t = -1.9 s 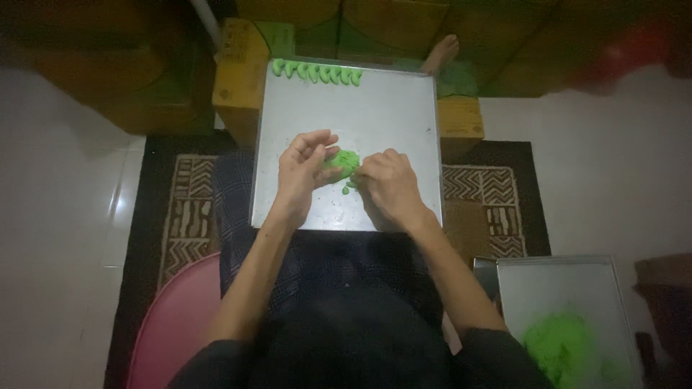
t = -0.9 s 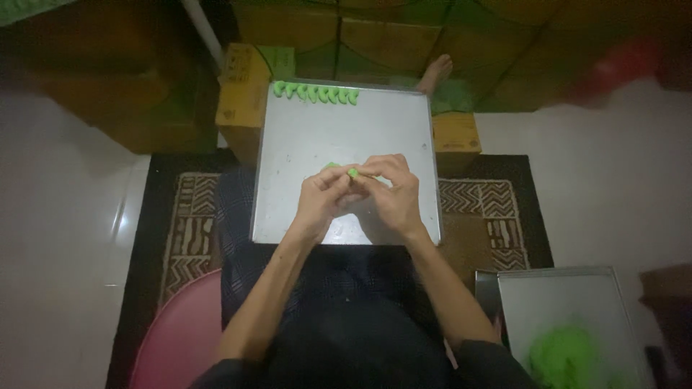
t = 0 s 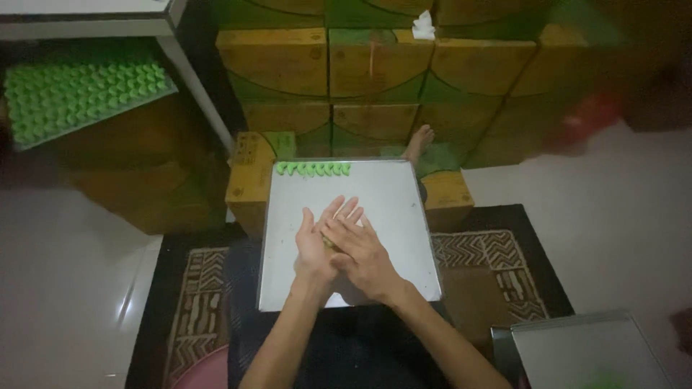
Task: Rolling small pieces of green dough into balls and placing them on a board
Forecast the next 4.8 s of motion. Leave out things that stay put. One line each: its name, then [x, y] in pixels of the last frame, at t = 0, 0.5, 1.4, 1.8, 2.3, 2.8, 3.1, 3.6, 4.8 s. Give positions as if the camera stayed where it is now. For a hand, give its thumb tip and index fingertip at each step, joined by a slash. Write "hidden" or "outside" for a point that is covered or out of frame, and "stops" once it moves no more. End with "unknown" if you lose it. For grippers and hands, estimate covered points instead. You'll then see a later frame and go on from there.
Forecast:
small green dough piece: [329, 243] hidden hidden [349, 238] [338, 229] [340, 222] hidden hidden [320, 231]
left hand: [305, 207]/[344, 196] [289, 193]/[327, 178] [345, 221]/[360, 224] [344, 225]/[355, 232] [329, 220]/[343, 215] [315, 212]/[348, 208] [289, 200]/[329, 186] [293, 200]/[338, 187] [292, 198]/[337, 186]
right hand: [331, 256]/[326, 226] [331, 257]/[320, 231] [353, 228]/[350, 213] [355, 229]/[353, 223] [355, 225]/[355, 212] [346, 225]/[343, 215] [319, 270]/[316, 236] [327, 254]/[319, 226] [330, 253]/[320, 224]

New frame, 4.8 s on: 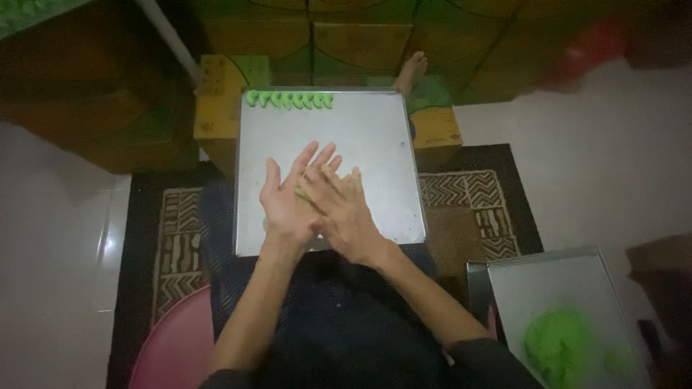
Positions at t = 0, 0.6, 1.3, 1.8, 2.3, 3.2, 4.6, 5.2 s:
small green dough piece: [302, 193] [307, 194] [328, 181] [328, 181] [328, 181] [337, 106] stops
left hand: [267, 157]/[319, 141] [268, 159]/[315, 141] [312, 179]/[324, 176] [325, 185]/[328, 179] [315, 182]/[322, 175] [315, 195]/[319, 186] stops
right hand: [312, 218]/[300, 186] [320, 204]/[318, 182] [337, 188]/[332, 166] [336, 189]/[332, 181] [336, 190]/[333, 172] [344, 99]/[342, 94] [330, 183]/[323, 171] [327, 184]/[329, 175]

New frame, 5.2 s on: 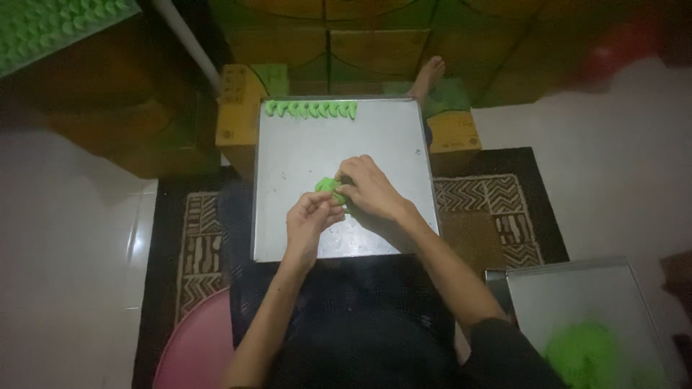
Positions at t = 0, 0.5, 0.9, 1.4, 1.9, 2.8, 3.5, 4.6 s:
small green dough piece: hidden hidden hidden [344, 181] [339, 196] [340, 199] [335, 190] [333, 191]

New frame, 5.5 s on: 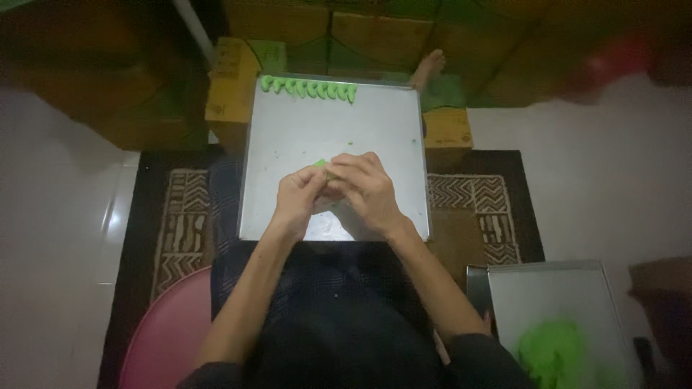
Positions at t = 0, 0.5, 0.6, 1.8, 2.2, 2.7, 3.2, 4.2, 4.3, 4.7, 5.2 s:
small green dough piece: [328, 175] hidden hidden [309, 175] [306, 175] [301, 176] [306, 177] [321, 164] [337, 134] [360, 95] [354, 91]
left hand: [324, 170]/[338, 173] [268, 139]/[308, 126] [259, 142]/[300, 124] [279, 135]/[330, 123] [265, 134]/[313, 119] [273, 141]/[322, 126] [266, 139]/[317, 125] [312, 165]/[323, 161] [307, 166]/[315, 156] [292, 176]/[300, 165] [290, 179]/[297, 168]
right hand: [334, 182]/[332, 166] [305, 201]/[296, 179] [299, 212]/[289, 183] [324, 204]/[311, 166] [319, 211]/[302, 175] [316, 208]/[304, 174] [323, 191]/[320, 161] [337, 164]/[331, 156] [354, 139]/[348, 134] [364, 92]/[362, 86] [362, 89]/[356, 85]

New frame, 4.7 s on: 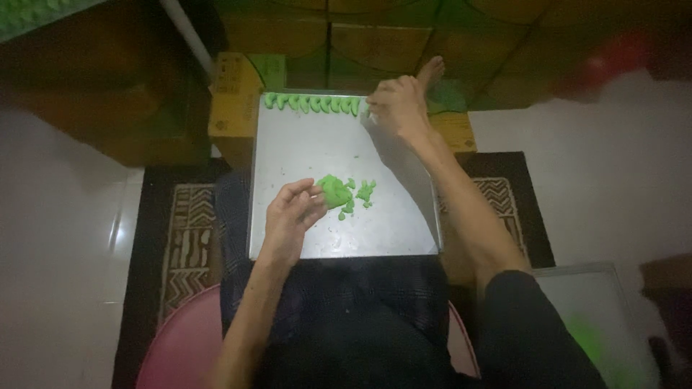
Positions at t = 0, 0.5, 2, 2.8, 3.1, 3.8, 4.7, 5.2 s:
small green dough piece: hidden hidden hidden hidden [357, 184] [344, 187] [344, 185] [336, 189]
left hand: [305, 195]/[313, 184] [303, 198]/[310, 186] [311, 202]/[311, 191] [332, 201]/[335, 194] [327, 203]/[334, 189] [338, 186]/[345, 182] [340, 183]/[346, 190] [286, 156]/[323, 144]
right hand: [373, 108]/[371, 102] [371, 103]/[364, 100] [339, 213]/[334, 190] [353, 199]/[346, 191] [359, 188]/[353, 180] [348, 193]/[344, 179] [347, 190]/[344, 179] [321, 227]/[315, 196]

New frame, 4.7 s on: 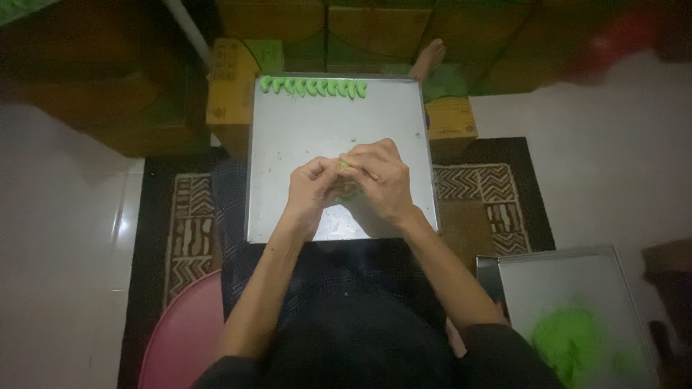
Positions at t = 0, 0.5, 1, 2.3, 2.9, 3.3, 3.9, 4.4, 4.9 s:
small green dough piece: [343, 165] [334, 169] [325, 173] [319, 182] [313, 177] [313, 176] [313, 175] [332, 161] [338, 162]
left hand: [339, 164]/[344, 171] [284, 137]/[322, 125] [294, 130]/[343, 117] [283, 131]/[331, 117] [275, 129]/[325, 111] [271, 133]/[317, 115] [274, 133]/[324, 117] [311, 150]/[338, 154] [328, 160]/[342, 156]
right hand: [346, 170]/[342, 159] [319, 207]/[313, 176] [333, 193]/[320, 158] [325, 191]/[317, 177] [324, 196]/[315, 170] [329, 206]/[310, 175] [331, 186]/[321, 158] [347, 165]/[339, 154] [350, 158]/[346, 148]

